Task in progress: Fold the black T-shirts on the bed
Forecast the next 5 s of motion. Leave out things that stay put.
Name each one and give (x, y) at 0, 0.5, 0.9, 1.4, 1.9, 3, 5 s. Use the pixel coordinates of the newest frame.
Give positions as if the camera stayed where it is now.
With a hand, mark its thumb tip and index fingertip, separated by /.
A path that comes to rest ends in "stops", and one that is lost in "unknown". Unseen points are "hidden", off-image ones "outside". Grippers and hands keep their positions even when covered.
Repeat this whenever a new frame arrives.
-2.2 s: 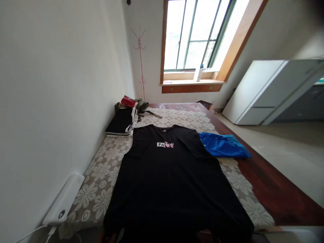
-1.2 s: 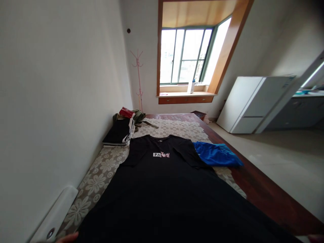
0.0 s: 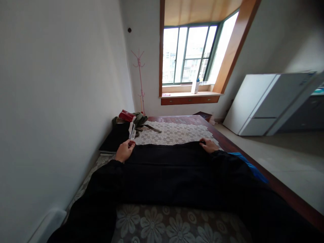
black T-shirt with white and pink logo: (170, 172) (169, 175) (169, 176) (171, 184) (172, 194) (168, 186) (137, 186)
left hand: (134, 145)/(135, 145) (114, 196)/(111, 196) (107, 196)/(110, 197) (108, 220)/(112, 213) (91, 196)/(94, 195) (166, 184)/(165, 169) (116, 172)/(122, 177)
right hand: (200, 142)/(199, 141) (233, 214)/(225, 196) (247, 212)/(230, 204) (244, 214)/(239, 212) (261, 202)/(255, 196) (166, 182)/(163, 168) (129, 166)/(125, 151)

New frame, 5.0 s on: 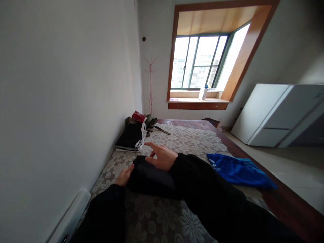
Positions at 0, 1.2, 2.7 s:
black T-shirt with white and pink logo: (154, 178) (157, 178) (162, 176)
left hand: (134, 165)/(138, 171) (143, 173)/(139, 168) (146, 170)/(140, 159)
right hand: (151, 158)/(146, 146) (176, 177)/(177, 168) (167, 205)/(167, 171)

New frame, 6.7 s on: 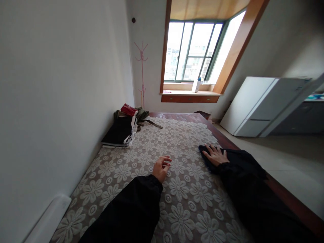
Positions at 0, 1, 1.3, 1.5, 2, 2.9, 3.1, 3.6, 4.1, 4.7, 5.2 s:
black T-shirt with white and pink logo: (234, 161) (243, 163) stops
black T-shirt with red logo and white trim: (120, 131) (123, 130) (125, 127) (136, 132) (175, 161) (157, 154) (157, 153) (158, 157) (165, 154) (166, 145) (165, 146)
left hand: (169, 166)/(172, 163) (118, 146)/(123, 136) (119, 134)/(120, 132) (136, 128)/(136, 127) (160, 160)/(156, 151) unknown
right hand: (205, 152)/(206, 145) (167, 158)/(165, 152) (168, 157)/(166, 153) (171, 152)/(168, 149) (180, 153)/(167, 149) (170, 153)/(171, 146) (166, 156)/(161, 150) (160, 161)/(159, 157) unknown

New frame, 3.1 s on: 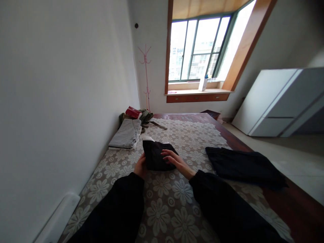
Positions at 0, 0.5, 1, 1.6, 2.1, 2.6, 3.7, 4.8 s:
black T-shirt with red logo and white trim: (158, 155) (159, 159) (168, 157) (169, 147) (169, 148) (170, 149) (168, 169) hidden
left hand: (148, 155)/(150, 151) (158, 163)/(153, 154) (137, 150)/(136, 149) (137, 142)/(135, 132) (143, 141)/(147, 138) (136, 147)/(139, 147) (137, 141)/(137, 140) unknown
right hand: (168, 158)/(163, 152) (162, 164)/(161, 159) unknown

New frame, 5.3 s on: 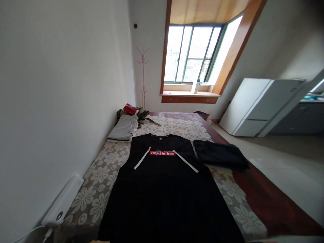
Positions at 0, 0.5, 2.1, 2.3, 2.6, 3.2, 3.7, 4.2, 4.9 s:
black T-shirt with red logo and white trim: hidden (165, 182) (168, 163) (165, 163) (164, 167) (163, 173) (164, 174) (165, 180) (166, 183)

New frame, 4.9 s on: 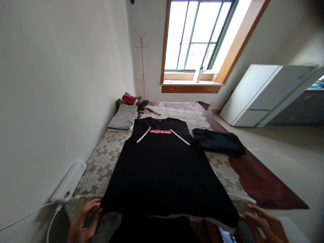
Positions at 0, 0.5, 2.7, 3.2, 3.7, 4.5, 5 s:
black T-shirt with red logo and white trim: (165, 167) (164, 170) hidden hidden (166, 147) (164, 151) (162, 151)
left hand: (97, 214)/(100, 202) (94, 219)/(98, 212) unknown
right hand: (248, 222)/(245, 216) (251, 233)/(243, 225) unknown

